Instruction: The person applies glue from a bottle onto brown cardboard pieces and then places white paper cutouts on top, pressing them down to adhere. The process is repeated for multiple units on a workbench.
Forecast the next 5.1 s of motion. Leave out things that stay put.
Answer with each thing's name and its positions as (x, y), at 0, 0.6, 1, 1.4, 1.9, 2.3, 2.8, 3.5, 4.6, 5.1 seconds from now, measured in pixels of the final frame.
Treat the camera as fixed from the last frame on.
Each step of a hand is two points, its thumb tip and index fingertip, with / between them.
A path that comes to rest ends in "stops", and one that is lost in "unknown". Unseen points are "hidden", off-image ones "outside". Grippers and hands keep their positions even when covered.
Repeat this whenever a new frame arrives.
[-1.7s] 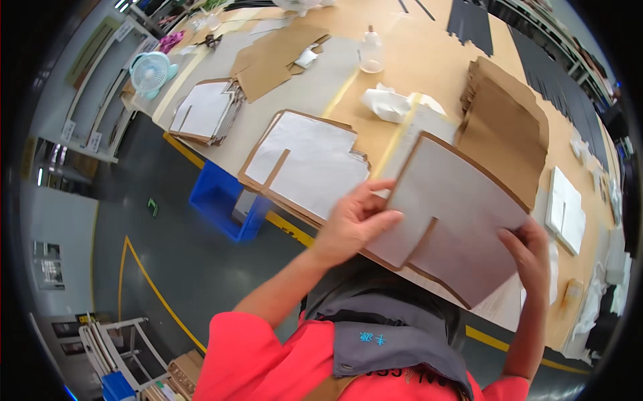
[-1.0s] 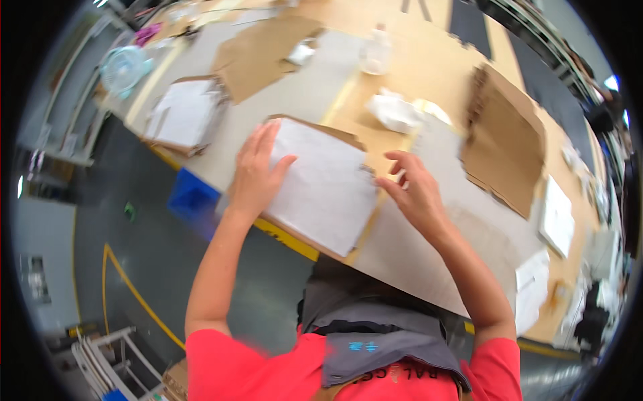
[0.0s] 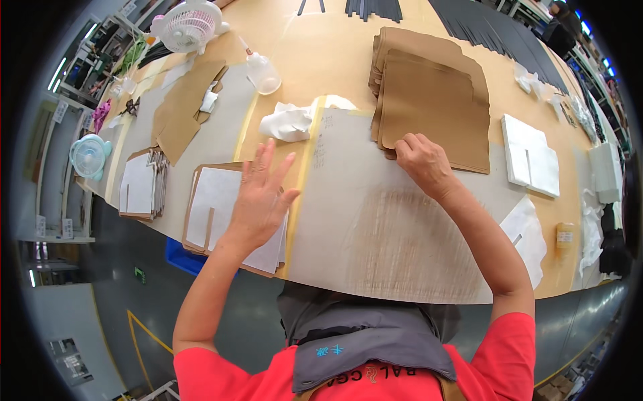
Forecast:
brown notched cardboard piece: (435, 115) (447, 109) (477, 137) (433, 216) (421, 248) stops
amber glue bottle with nozzle: (565, 236) (565, 236) (565, 236) (565, 236) (565, 236) (565, 236) (565, 226) (577, 260) (528, 229) (517, 233)
left hand: (294, 189)/(290, 156) (423, 87)/(424, 90) (459, 121)/(467, 111) (398, 192)/(404, 173) (378, 227)/(375, 187) (409, 249)/(423, 216) (429, 266)/(439, 226) (498, 363)/(519, 305) outside outside/(468, 399)
right hand: (410, 154)/(408, 155) (441, 151)/(445, 147) (503, 154)/(526, 138) (496, 211)/(491, 198) (468, 243)/(481, 222) (507, 235)/(528, 221) (559, 233)/(563, 228) (589, 277)/(583, 250) (546, 245)/(534, 221) (531, 242)/(518, 219)

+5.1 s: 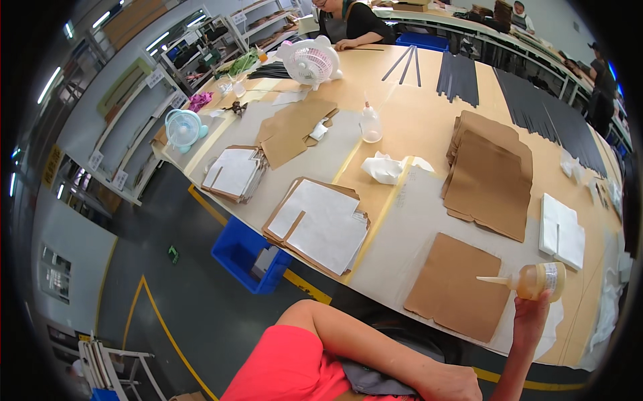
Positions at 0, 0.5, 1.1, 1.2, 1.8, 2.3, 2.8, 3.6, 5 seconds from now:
amber glue bottle with nozzle: (537, 282) (532, 282) (527, 286) (528, 287) (529, 281) (529, 281) (527, 286) (526, 289) (470, 259)
left hand: outside outside/(442, 396) (316, 400)/outside (323, 399)/(341, 400) (403, 377)/(420, 372) (422, 297)/(426, 289) (421, 293)/(424, 286) (420, 289)/(423, 283) (426, 289)/(431, 274)
right hand: (549, 291)/(541, 274) (543, 294)/(536, 277) (537, 296)/(530, 279) (537, 296)/(529, 279) (539, 293)/(531, 276) (541, 294)/(533, 277) (539, 298)/(532, 281) (539, 303)/(530, 284) (445, 307)/(493, 260)

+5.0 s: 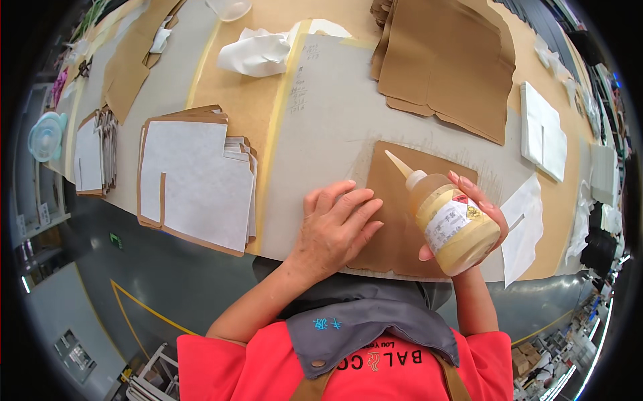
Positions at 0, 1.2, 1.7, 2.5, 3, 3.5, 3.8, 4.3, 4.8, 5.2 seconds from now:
amber glue bottle with nozzle: (450, 221) (457, 231) (480, 239) (516, 238) (514, 251) (512, 267) (520, 265) (519, 273) (510, 293) (501, 309)
left hand: (373, 225)/(376, 203) (371, 224)/(376, 203) (369, 222)/(373, 202) (362, 220)/(369, 200) (361, 218)/(369, 199) (359, 216)/(366, 198) (357, 221)/(365, 205) (351, 222)/(359, 207) stops
right hand: (408, 270)/(481, 205) (415, 263)/(485, 224) (438, 261)/(506, 238) (499, 258)/(537, 231) (496, 271)/(536, 242) (482, 287)/(533, 260) (507, 282)/(540, 260) (514, 289)/(537, 265) (504, 310)/(529, 282) (495, 326)/(518, 298)

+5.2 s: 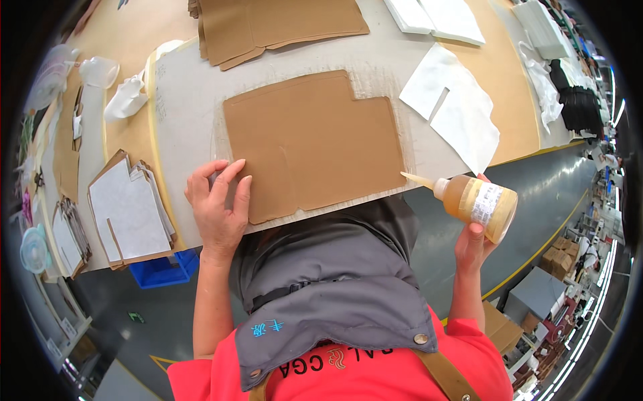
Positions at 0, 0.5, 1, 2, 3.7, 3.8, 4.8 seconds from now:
amber glue bottle with nozzle: (479, 203) (480, 204) (463, 204) (432, 172) (399, 173) (400, 175) (445, 140)
right hand: (477, 226)/(498, 182) (487, 222)/(493, 191) (475, 220)/(474, 187) (474, 185)/(439, 152) (390, 214)/(430, 135) (391, 216)/(431, 137) (471, 159)/(453, 115)

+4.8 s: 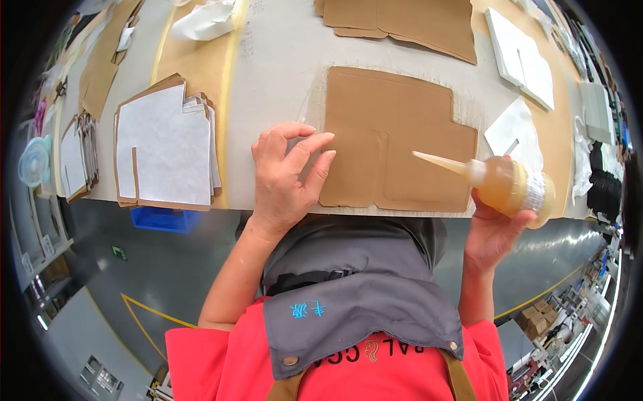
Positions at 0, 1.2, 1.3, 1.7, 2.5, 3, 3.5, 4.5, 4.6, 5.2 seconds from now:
amber glue bottle with nozzle: (512, 188) (465, 208) (462, 210) (432, 201) (440, 73) (440, 110) (431, 168) (576, 176) (559, 173) (567, 166)
white paper cutout with slit: (518, 139) (518, 139) (518, 139) (518, 139) (518, 139) (518, 139) (518, 139) (518, 139) (518, 139) (519, 155)
left hand: (324, 154)/(327, 137) (325, 153)/(328, 138) (324, 152)/(327, 137) (318, 146)/(320, 129) (304, 146)/(307, 128) (303, 145)/(307, 127) (302, 141)/(307, 126) (462, 382)/(492, 368) outside (503, 278)/(503, 289)
right hand: (533, 215)/(521, 168) (468, 238)/(482, 173) (466, 242)/(480, 175) (446, 231)/(455, 166) (463, 85)/(451, 62) (465, 125)/(453, 92) (449, 196)/(446, 131) (576, 160)/(580, 158) (557, 162)/(571, 160) (517, 109)/(520, 109)

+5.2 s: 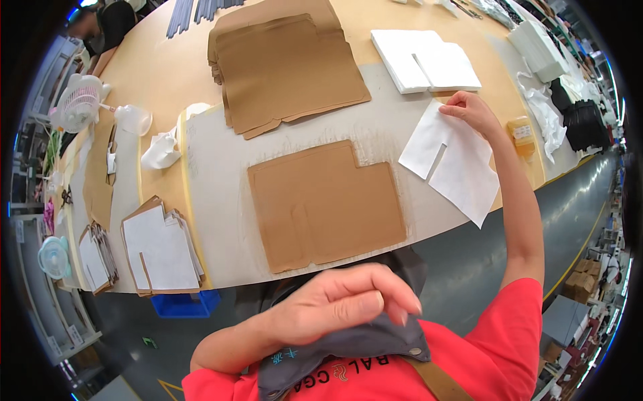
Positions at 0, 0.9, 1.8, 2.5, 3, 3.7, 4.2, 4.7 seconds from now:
white paper cutout with slit: (454, 156) (489, 176) (326, 233) (328, 209) stops
left hand: (377, 300)/(411, 306) (478, 152)/(482, 151) (268, 235)/(282, 216) (265, 204)/(285, 191) (264, 197)/(285, 185) unknown
right hand: (443, 111)/(448, 108) (532, 152)/(534, 126) (390, 229)/(382, 221) (386, 201)/(383, 188) (383, 195)/(383, 182) stops

